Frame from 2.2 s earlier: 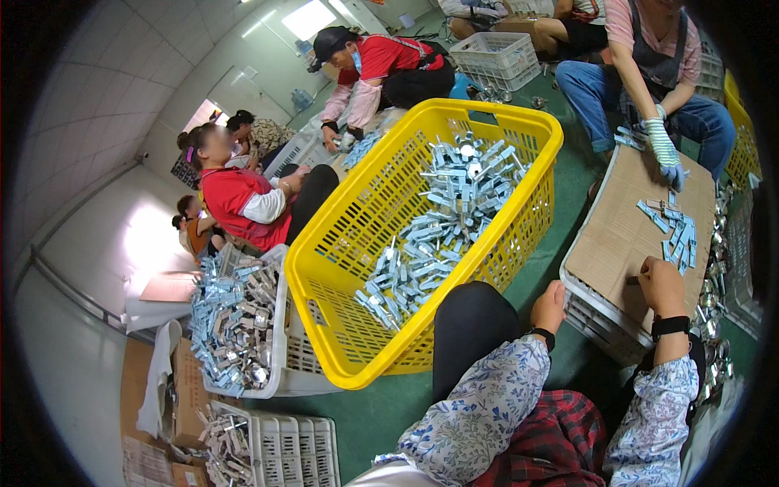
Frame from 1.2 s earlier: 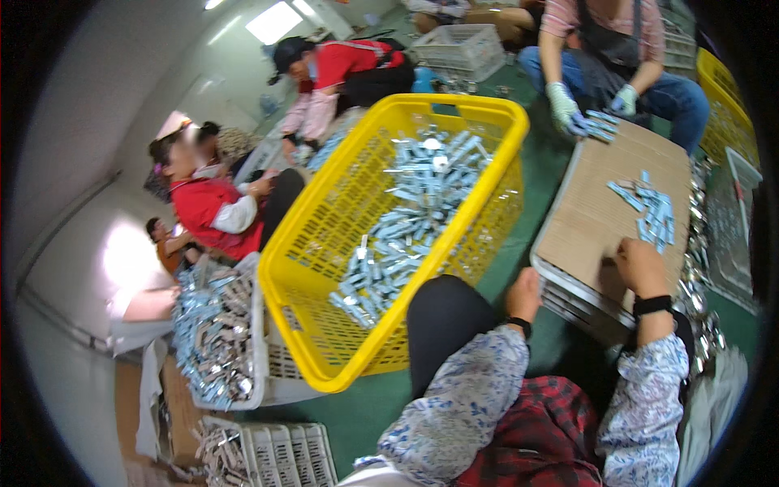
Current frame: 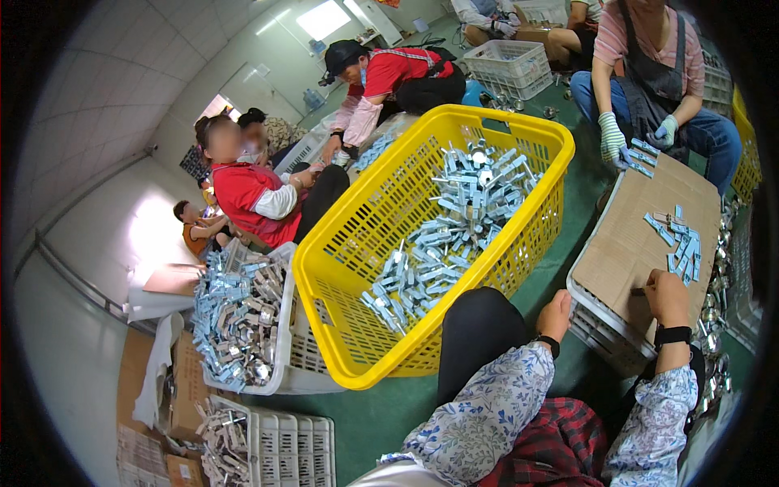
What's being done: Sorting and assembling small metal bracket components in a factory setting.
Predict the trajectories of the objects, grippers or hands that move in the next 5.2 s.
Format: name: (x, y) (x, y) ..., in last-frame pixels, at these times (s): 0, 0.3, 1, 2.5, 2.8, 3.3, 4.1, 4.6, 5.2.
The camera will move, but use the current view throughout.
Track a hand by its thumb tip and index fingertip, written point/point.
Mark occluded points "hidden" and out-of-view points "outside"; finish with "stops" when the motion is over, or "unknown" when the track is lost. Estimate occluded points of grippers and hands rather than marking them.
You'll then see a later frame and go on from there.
right hand: (653, 290)/(655, 286) (654, 291)/(654, 289) (646, 300)/(647, 303) (649, 305)/(647, 303) (648, 304)/(645, 301) (648, 308)/(648, 307) (647, 303)/(650, 307) (646, 304)/(647, 307) (644, 308)/(646, 311)

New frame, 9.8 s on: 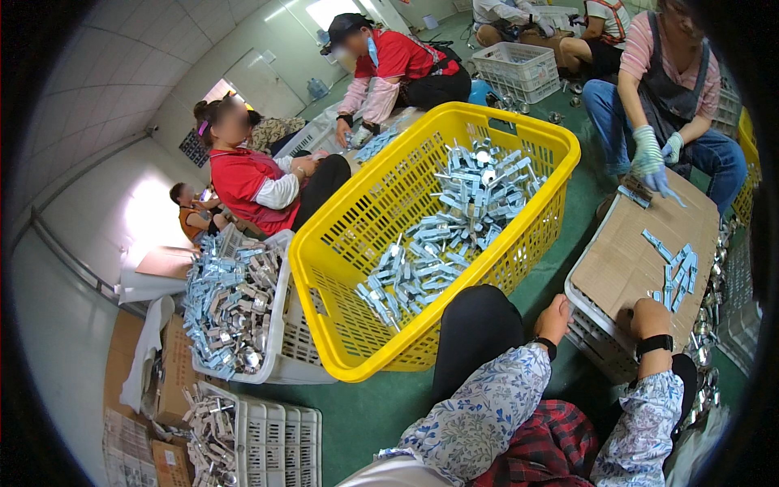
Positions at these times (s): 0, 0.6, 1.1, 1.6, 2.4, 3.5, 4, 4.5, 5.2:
left hand: (566, 302)/(569, 300) (566, 303)/(570, 300) (566, 301)/(571, 299) (569, 301)/(570, 302) (567, 301)/(570, 299) (554, 302)/(558, 299) (554, 303)/(560, 300) (555, 304)/(561, 302) (552, 302)/(554, 309)
right hand: (642, 316)/(642, 316) (641, 315)/(641, 316) (641, 315)/(641, 316) (641, 316)/(641, 318) (641, 315)/(642, 317) (626, 314)/(623, 313) (627, 311)/(624, 314) (629, 312)/(625, 315) (615, 313)/(618, 317)

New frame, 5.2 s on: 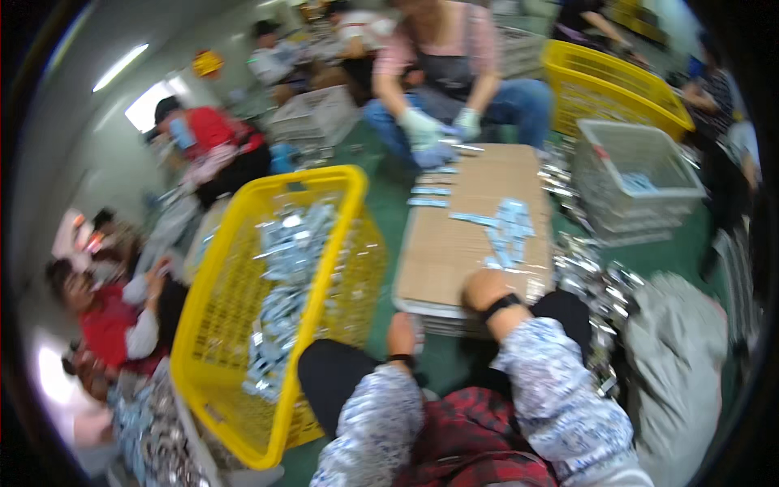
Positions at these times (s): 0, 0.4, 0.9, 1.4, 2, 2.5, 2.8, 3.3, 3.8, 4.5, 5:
left hand: (408, 312)/(414, 316) (422, 308)/(425, 303) stops
right hand: (470, 291)/(476, 292) (494, 278)/(497, 279) stops

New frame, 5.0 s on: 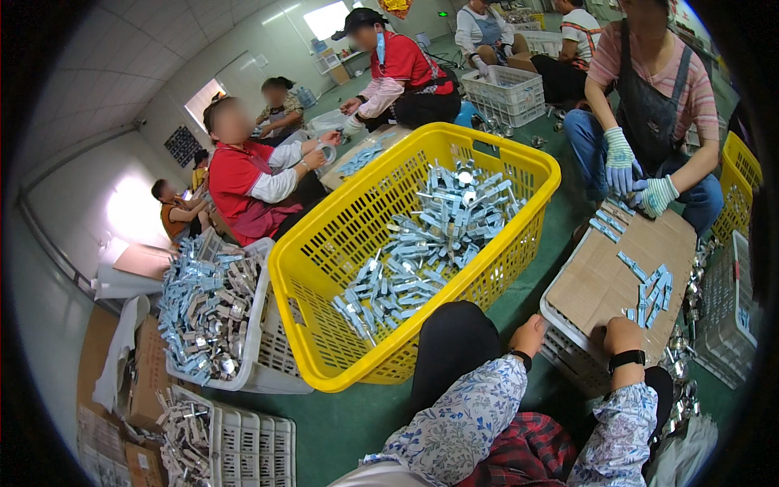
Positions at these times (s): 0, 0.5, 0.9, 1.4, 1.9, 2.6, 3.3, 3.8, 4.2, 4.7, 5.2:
small yellow-handled cutter blade: hidden hidden hidden (617, 327) (596, 300) (595, 312) stops
left hand: (542, 322)/(544, 319) (543, 326)/(545, 321) (533, 321)/(537, 318) (542, 324)/(544, 322) (542, 318)/(545, 319) (540, 326)/(541, 329) (550, 329)/(548, 335) (552, 325)/(551, 327) (553, 326)/(530, 315) (556, 326)/(536, 312) (549, 329)/(537, 321)
right hand: (614, 332)/(615, 333) (616, 334)/(616, 337) (608, 329)/(607, 332) (618, 332)/(620, 331) (592, 307)/(592, 311) (587, 311)/(587, 321) stops

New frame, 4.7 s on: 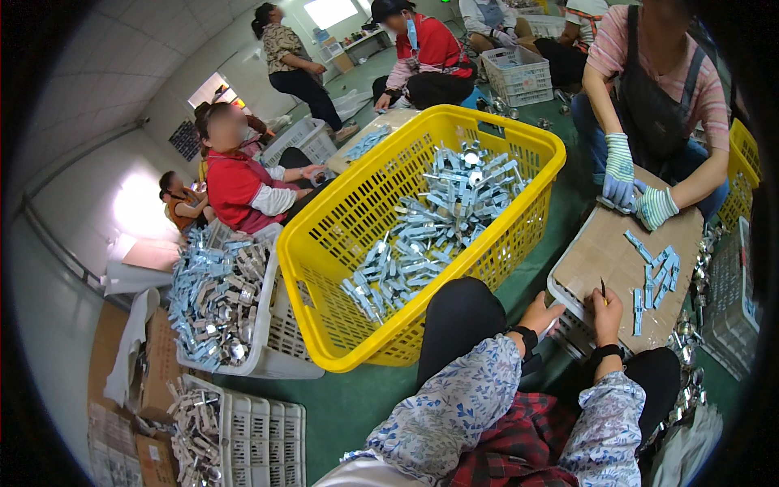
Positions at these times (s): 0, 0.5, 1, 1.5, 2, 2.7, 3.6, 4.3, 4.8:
roll of clear tape: (548, 329) (553, 327) (538, 329) (538, 336) (542, 337) (544, 340) (533, 353) (539, 356) hidden
left hand: (564, 305)/(544, 293) (557, 309)/(545, 301) (558, 307)/(552, 301) (556, 316)/(554, 315) (557, 316)/(557, 318) (558, 317)/(555, 320) (553, 331)/(551, 334) (552, 331)/(554, 334) (544, 339)/(548, 345)
right hand: (596, 290)/(595, 302) (598, 293)/(595, 304) (589, 292)/(587, 298) (592, 295)/(590, 303) (590, 299)/(592, 297) (568, 324)/(576, 325) (568, 329)/(575, 330) (570, 332)/(571, 332) (565, 342)/(565, 344)

